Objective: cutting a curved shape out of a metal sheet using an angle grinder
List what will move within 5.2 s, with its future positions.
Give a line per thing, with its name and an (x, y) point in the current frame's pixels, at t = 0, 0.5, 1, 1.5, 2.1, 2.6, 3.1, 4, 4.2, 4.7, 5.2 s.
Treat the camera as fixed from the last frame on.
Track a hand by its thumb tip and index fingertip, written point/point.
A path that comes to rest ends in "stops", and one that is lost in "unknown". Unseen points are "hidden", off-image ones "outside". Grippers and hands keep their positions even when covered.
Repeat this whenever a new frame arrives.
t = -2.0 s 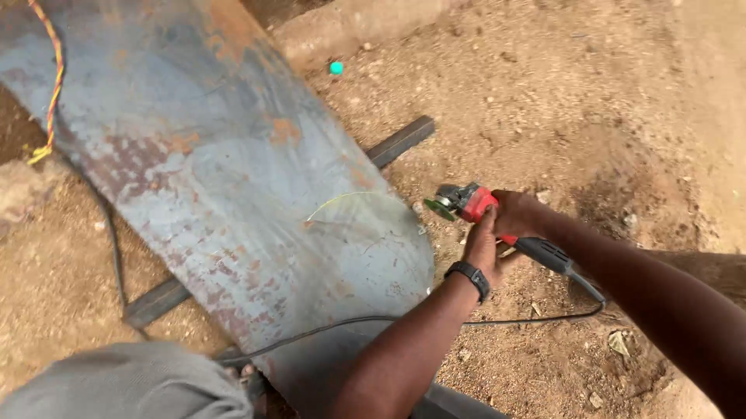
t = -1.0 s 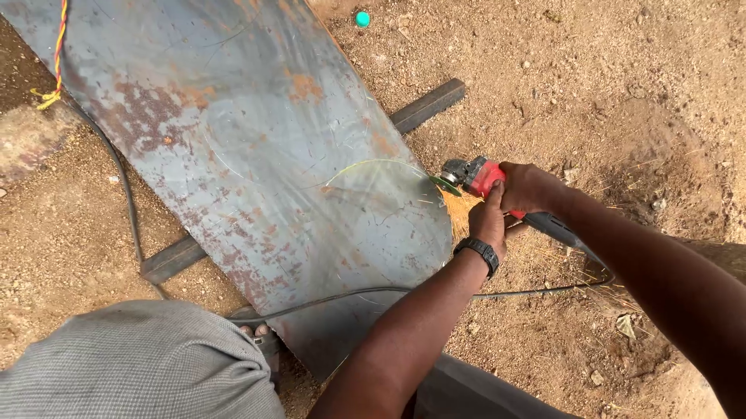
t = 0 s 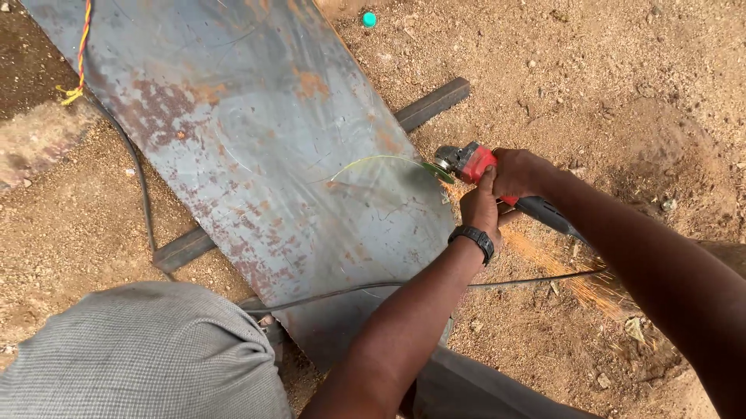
red and black angle grinder: (499, 180) (505, 184) (505, 184) (501, 174) (514, 179) (521, 193) (510, 175) (518, 185) (513, 176) (518, 181) (519, 191)
left hand: (490, 167)/(503, 181) (497, 173)/(509, 183) (497, 172)/(511, 186) (491, 160)/(507, 170) (504, 166)/(518, 175) (511, 175)/(527, 188) (499, 161)/(516, 174) (507, 168)/(524, 178) (502, 161)/(518, 171) (505, 166)/(521, 178) (507, 173)/(523, 184)
right hand: (495, 192)/(496, 166) (502, 199)/(502, 174) (504, 200)/(505, 173) (499, 192)/(500, 166) (511, 197)/(511, 171) (517, 208)/(517, 184) (506, 194)/(507, 169) (514, 201)/(514, 176) (509, 193)/(511, 170) (516, 198)/(516, 174) (517, 205)/(517, 183)

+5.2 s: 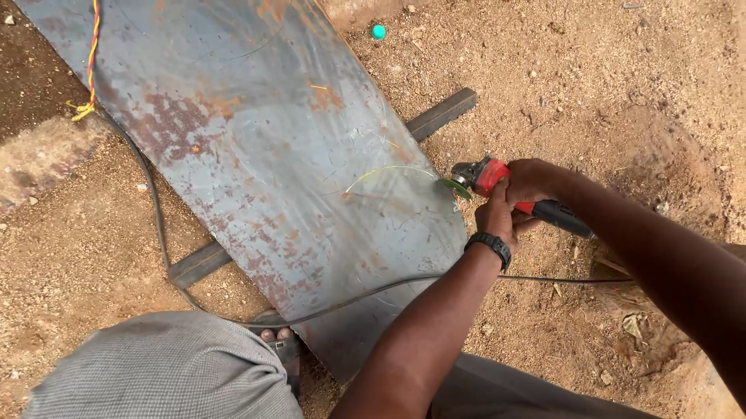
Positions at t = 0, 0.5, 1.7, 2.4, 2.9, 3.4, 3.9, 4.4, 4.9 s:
red and black angle grinder: (514, 191) (511, 179) (500, 161) (473, 139) (462, 130) (443, 120) (418, 117) (414, 122) (554, 175)
left hand: (502, 174)/(518, 184) (498, 164)/(513, 176) (485, 149)/(507, 157) (457, 134)/(483, 136) (443, 131)/(471, 133) (413, 131)/(445, 131) (388, 135)/(415, 137) (386, 142)/(415, 125) (544, 156)/(566, 167)
right hand: (513, 205)/(512, 183) (506, 196)/(507, 172) (498, 183)/(500, 157) (479, 164)/(482, 146) (469, 157)/(467, 137) (445, 148)/(439, 129) (416, 142)/(410, 127) (414, 153)/(399, 121) (542, 192)/(553, 167)

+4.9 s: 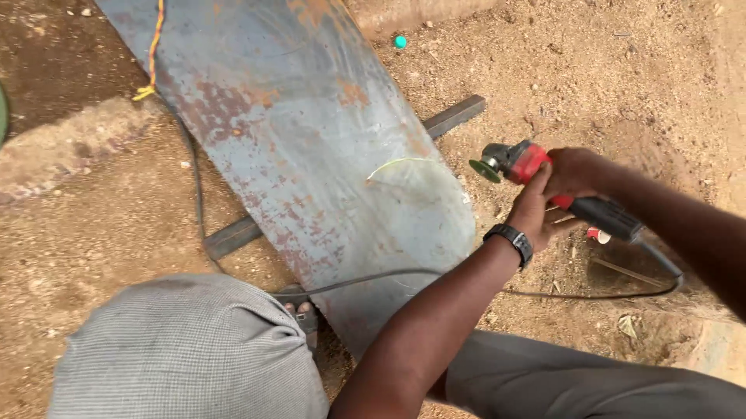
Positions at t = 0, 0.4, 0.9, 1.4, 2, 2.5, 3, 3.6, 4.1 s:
red and black angle grinder: (548, 182) (530, 182) (528, 180) (513, 170) (518, 174) (509, 164) (511, 165) (513, 172) (517, 173)
left hand: (539, 162)/(558, 174) (524, 166)/(540, 180) (517, 166)/(535, 179) (502, 160)/(529, 170) (506, 161)/(530, 172) (493, 153)/(522, 158) (495, 152)/(520, 159) (500, 154)/(519, 165) (504, 156)/(521, 168)
right hand: (536, 197)/(546, 175) (525, 190)/(530, 173) (527, 190)/(525, 170) (514, 187)/(514, 161) (516, 191)/(515, 169) (511, 183)/(508, 159) (510, 184)/(511, 164) (511, 184)/(514, 170) (514, 187)/(518, 176)

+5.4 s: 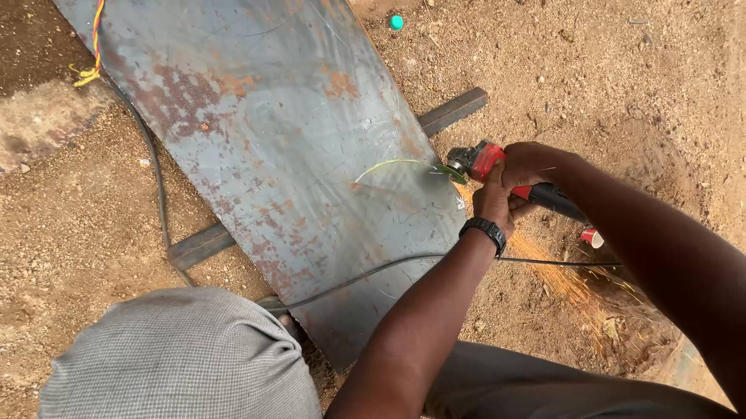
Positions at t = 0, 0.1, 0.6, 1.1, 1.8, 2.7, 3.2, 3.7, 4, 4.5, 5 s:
red and black angle grinder: (511, 176) (510, 173) (503, 164) (500, 158) (492, 151) (485, 140) (469, 131) (467, 127) (461, 124) (455, 119) (445, 108)
left hand: (499, 160)/(520, 172) (497, 156)/(520, 168) (488, 150)/(514, 160) (485, 147)/(513, 153) (474, 143)/(504, 146) (461, 136)/(494, 136) (445, 133)/(478, 130) (433, 133)/(469, 134) (427, 134)/(462, 131) (416, 130)/(443, 140) (413, 121)/(435, 122)
right hand: (508, 192)/(512, 179) (507, 190)/(511, 177) (503, 185)/(508, 169) (502, 181)/(506, 166) (496, 175)/(499, 156) (490, 166)/(489, 147) (475, 158)/(471, 139) (469, 152)/(461, 133) (462, 149)/(455, 129) (452, 146)/(447, 125) (432, 137)/(426, 117)

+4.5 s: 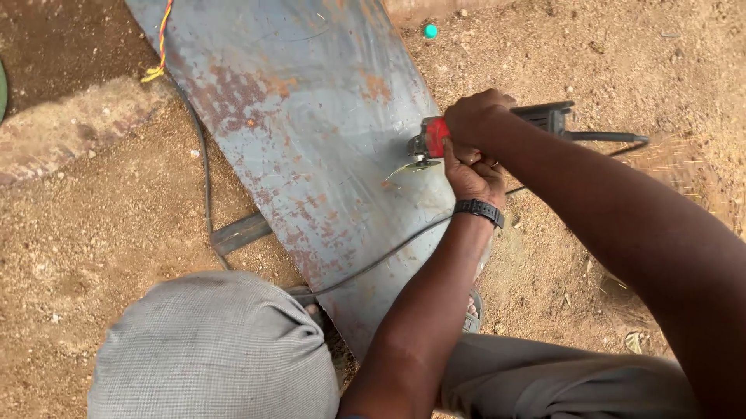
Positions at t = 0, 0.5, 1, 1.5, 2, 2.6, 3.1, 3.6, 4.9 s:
red and black angle grinder: (480, 130) (471, 120) (467, 117) (463, 119) (624, 185) outside outside (704, 326) (479, 257)
left hand: (441, 140)/(468, 151) (438, 131)/(460, 133) (437, 134)/(453, 112) (443, 136)/(459, 119) (590, 187)/(611, 182) outside outside (205, 314)/(194, 279) (166, 335)/(144, 318)
right hand: (476, 157)/(472, 137) (457, 147)/(452, 128) (448, 140)/(445, 125) (441, 138)/(441, 124) (597, 213)/(619, 171) outside outside (665, 339)/(700, 310) (469, 272)/(465, 247)

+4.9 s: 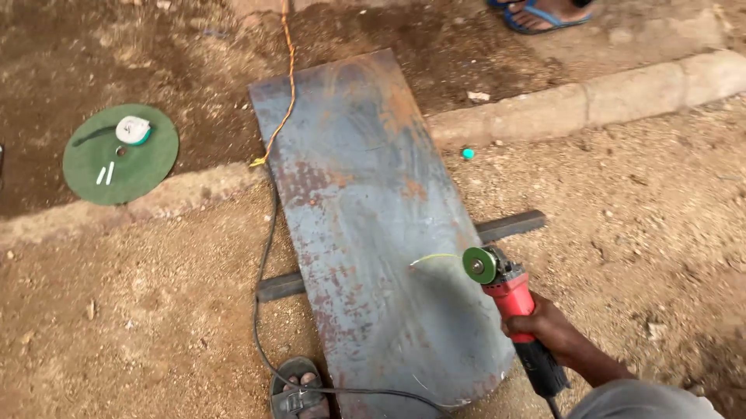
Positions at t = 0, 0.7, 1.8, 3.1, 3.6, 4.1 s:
red and black angle grinder: (519, 317) outside (567, 273) (536, 266) (526, 262) (518, 257)
left hand: (241, 335)/(231, 320) (219, 252)/(208, 231) (563, 276)/(581, 283) (527, 249)/(545, 263) (514, 247)/(530, 260) (506, 244)/(526, 256)
right hand: (507, 327)/(507, 308) outside (553, 278)/(565, 263) (531, 271)/(535, 264) (521, 268)/(523, 258) (515, 266)/(517, 252)

